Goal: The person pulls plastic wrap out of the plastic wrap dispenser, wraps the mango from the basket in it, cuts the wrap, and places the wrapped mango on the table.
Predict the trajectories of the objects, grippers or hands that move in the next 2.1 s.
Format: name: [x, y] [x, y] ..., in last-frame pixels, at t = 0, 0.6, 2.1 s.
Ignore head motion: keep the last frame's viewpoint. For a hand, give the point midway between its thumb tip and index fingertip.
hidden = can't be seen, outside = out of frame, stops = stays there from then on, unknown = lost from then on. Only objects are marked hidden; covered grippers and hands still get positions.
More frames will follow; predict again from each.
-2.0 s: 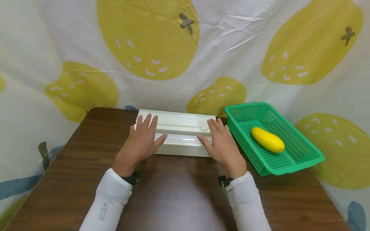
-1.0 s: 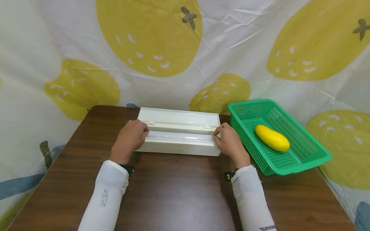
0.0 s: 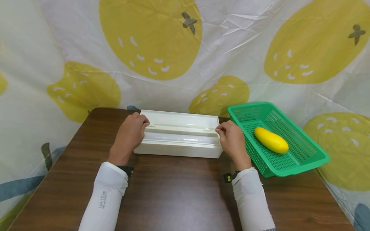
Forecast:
clear plastic wrap sheet: [181, 132] [182, 129] [184, 115]
left hand: [148, 123] [144, 116] [146, 83]
right hand: [212, 128] [217, 122] [228, 106]

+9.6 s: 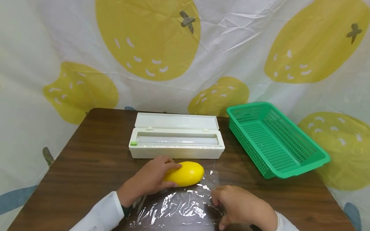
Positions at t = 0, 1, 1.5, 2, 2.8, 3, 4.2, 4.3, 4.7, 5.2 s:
clear plastic wrap sheet: [175, 199] [173, 187] [167, 188] [166, 188] [159, 187] [159, 187] [159, 183] [159, 182] [161, 173] [173, 170]
left hand: [177, 171] [177, 171] [178, 171] [177, 171] [146, 199] [140, 214] [134, 196] [134, 191] [143, 170] [164, 152]
right hand: [213, 206] [193, 151] [183, 155] [184, 159] stops

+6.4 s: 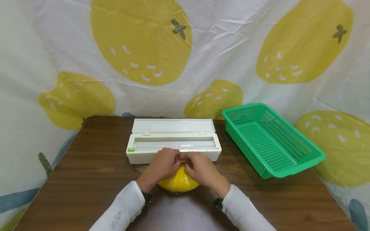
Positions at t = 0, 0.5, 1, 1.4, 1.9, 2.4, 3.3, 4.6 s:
left hand: [178, 158] [175, 155] [178, 164] [180, 171] [179, 169] [179, 171] [177, 174] [179, 170]

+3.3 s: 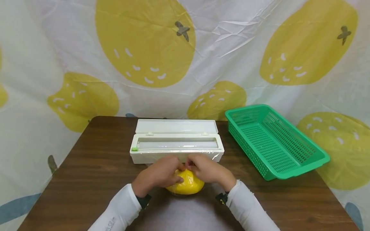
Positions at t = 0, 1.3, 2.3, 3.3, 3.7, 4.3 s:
yellow mango: [185, 182] [184, 182] [185, 176] [187, 169] [184, 169] [183, 166]
clear plastic wrap sheet: [186, 179] [185, 179] [186, 173] [188, 167] [185, 167] [183, 164]
left hand: [180, 174] [181, 170] [185, 172] [182, 165] [181, 165] [179, 163]

